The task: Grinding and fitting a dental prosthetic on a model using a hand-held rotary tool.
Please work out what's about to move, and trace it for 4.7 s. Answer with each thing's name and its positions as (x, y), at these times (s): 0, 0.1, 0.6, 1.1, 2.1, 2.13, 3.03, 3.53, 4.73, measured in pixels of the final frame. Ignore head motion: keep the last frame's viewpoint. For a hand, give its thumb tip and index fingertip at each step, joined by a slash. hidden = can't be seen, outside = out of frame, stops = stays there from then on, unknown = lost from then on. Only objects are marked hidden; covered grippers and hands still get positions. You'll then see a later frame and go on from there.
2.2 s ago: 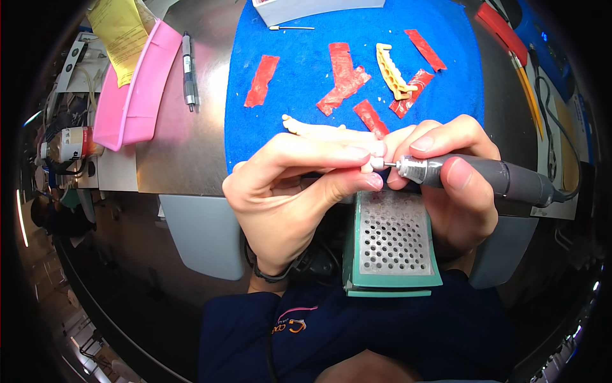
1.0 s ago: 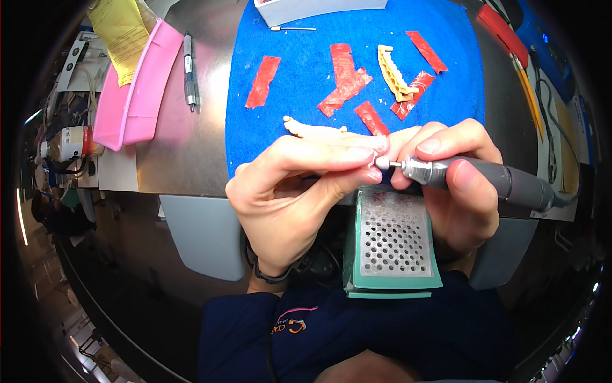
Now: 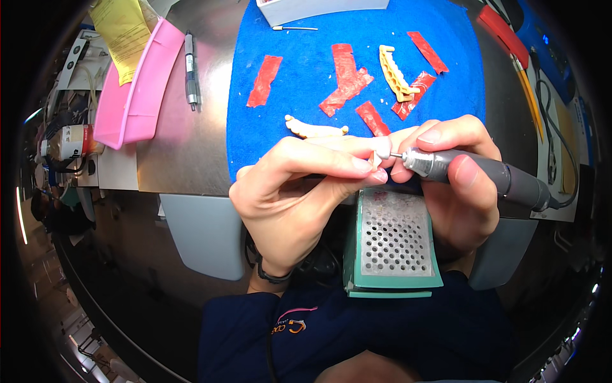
grey rotary handpiece: (483, 174) (485, 175) (483, 172) (486, 172) (478, 174) (480, 173) (482, 172) (483, 170) (538, 173)
left hand: (365, 171)/(355, 162) (365, 169)/(356, 163) (367, 169)/(356, 159) (367, 165)/(354, 157) (366, 168)/(353, 148) (366, 167)/(353, 147) (364, 164)/(350, 144) (365, 163)/(349, 140) (149, 267)/(251, 231)
right hand: (465, 166)/(421, 141) (464, 166)/(420, 143) (463, 165)/(416, 137) (472, 161)/(427, 137) (442, 176)/(410, 137) (443, 176)/(410, 136) (460, 165)/(412, 136) (468, 162)/(417, 134) (533, 171)/(528, 211)

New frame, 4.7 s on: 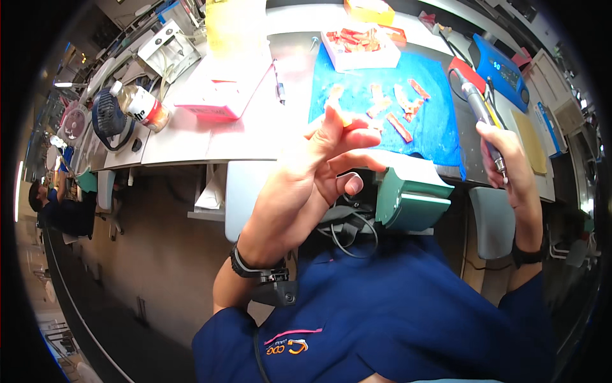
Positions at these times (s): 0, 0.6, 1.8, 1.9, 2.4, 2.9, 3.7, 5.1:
grey rotary handpiece: (487, 127) (440, 87) stops
small white dental crown: hidden hidden (425, 97) (431, 93) (423, 104) (413, 118) stops
yellow dental model with lattice base: (404, 101) hidden (397, 84) (404, 94) (376, 88) stops
yellow dental model with teeth: (371, 122) (371, 122) (371, 122) (371, 122) (371, 122) (404, 120) (409, 128) (417, 130)
left hand: (323, 108)/(361, 125) (406, 82)/(407, 102) (384, 88)/(385, 83) (387, 93)/(388, 87) (361, 108)/(360, 95) (389, 119)/(395, 107) (399, 126)/(410, 108) (402, 121)/(398, 100)
right hand: (481, 124)/(491, 152) (418, 109)/(408, 81) (432, 97)/(424, 88) (431, 99)/(426, 90) (426, 109)/(423, 98) (417, 124)/(415, 109) (419, 127)/(419, 116) (420, 140)/(421, 111)

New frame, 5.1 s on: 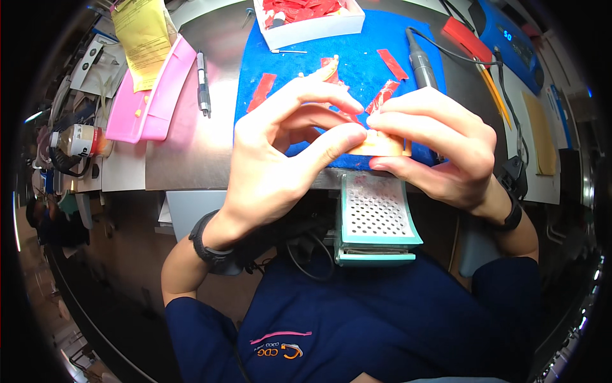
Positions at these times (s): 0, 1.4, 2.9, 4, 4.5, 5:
yellow dental model with teeth: (379, 145) (387, 142) (367, 149) (368, 127) (367, 130) outside
left hand: (352, 135)/(347, 100) (368, 164)/(370, 119) (342, 149)/(355, 127) (356, 152)/(363, 106) (354, 155)/(366, 110) unknown
right hand: (383, 159)/(384, 119) (385, 156)/(389, 115) (384, 160)/(374, 129) (402, 139)/(400, 112) (400, 140)/(399, 107) unknown

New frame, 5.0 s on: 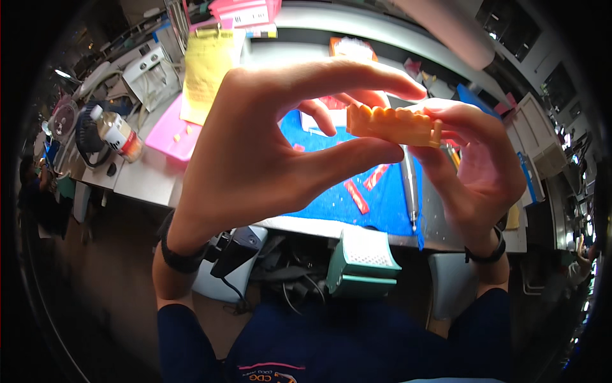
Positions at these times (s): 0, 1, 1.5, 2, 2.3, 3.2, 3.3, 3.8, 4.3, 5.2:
yellow dental model with teeth: (394, 126) (398, 71) (392, 69) (390, 70) (390, 68) (395, 68) (395, 69) (397, 69) (419, 99) (413, 100)
left hand: (382, 155)/(402, 92) (390, 101)/(407, 50) (386, 98)/(400, 51) (385, 99)/(394, 53) (388, 98)/(392, 48) (393, 101)/(401, 48) (392, 99)/(399, 51) (388, 94)/(405, 27) (387, 135)/(417, 65) (401, 139)/(406, 74)
right hand: (415, 151)/(433, 102) (426, 106)/(447, 65) (424, 102)/(443, 63) (423, 103)/(440, 61) (420, 101)/(437, 60) (428, 98)/(446, 64) (427, 98)/(445, 64) (433, 103)/(449, 77) (432, 121)/(454, 83) (441, 121)/(447, 76)

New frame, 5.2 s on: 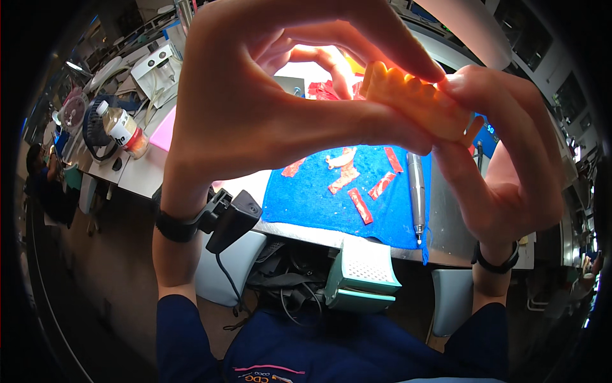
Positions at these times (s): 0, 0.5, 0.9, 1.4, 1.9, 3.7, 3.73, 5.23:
yellow dental model with teeth: (421, 102) (421, 98) (418, 99) (421, 99) (421, 99) (426, 101) (424, 101) (436, 97)
left hand: (407, 147)/(412, 71) (409, 137)/(404, 68) (405, 144)/(401, 73) (405, 141)/(400, 71) (407, 142)/(406, 70) (398, 124)/(414, 60) (397, 122)/(413, 62) (397, 127)/(427, 53)
right hand: (453, 128)/(460, 77) (455, 123)/(465, 73) (454, 126)/(458, 77) (454, 122)/(458, 77) (453, 122)/(457, 76) (440, 129)/(480, 79) (439, 128)/(477, 82) (442, 124)/(479, 73)

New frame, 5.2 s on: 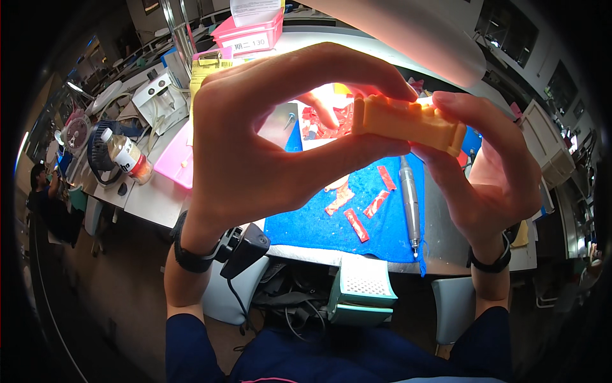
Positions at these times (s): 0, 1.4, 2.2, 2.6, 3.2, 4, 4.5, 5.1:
yellow dental model with lattice base: (337, 183) (337, 183) (337, 183) (337, 183) (337, 183) (279, 176) (260, 174) (334, 145)
yellow dental model with teeth: (408, 123) (399, 119) (393, 119) (242, 205) (183, 147) (201, 155) (321, 175) (352, 142)
left hand: (376, 154)/(396, 84) (374, 145)/(387, 84) (372, 142)/(377, 88) (240, 214)/(229, 187) (184, 152)/(180, 139) (202, 164)/(197, 147) (308, 183)/(304, 117) (348, 161)/(350, 119)
right hand: (420, 145)/(446, 95) (415, 138)/(437, 95) (411, 140)/(429, 91) (406, 194)/(405, 186) (381, 185)/(385, 177) (333, 179)/(331, 164) (345, 167)/(349, 139) (376, 147)/(377, 131)

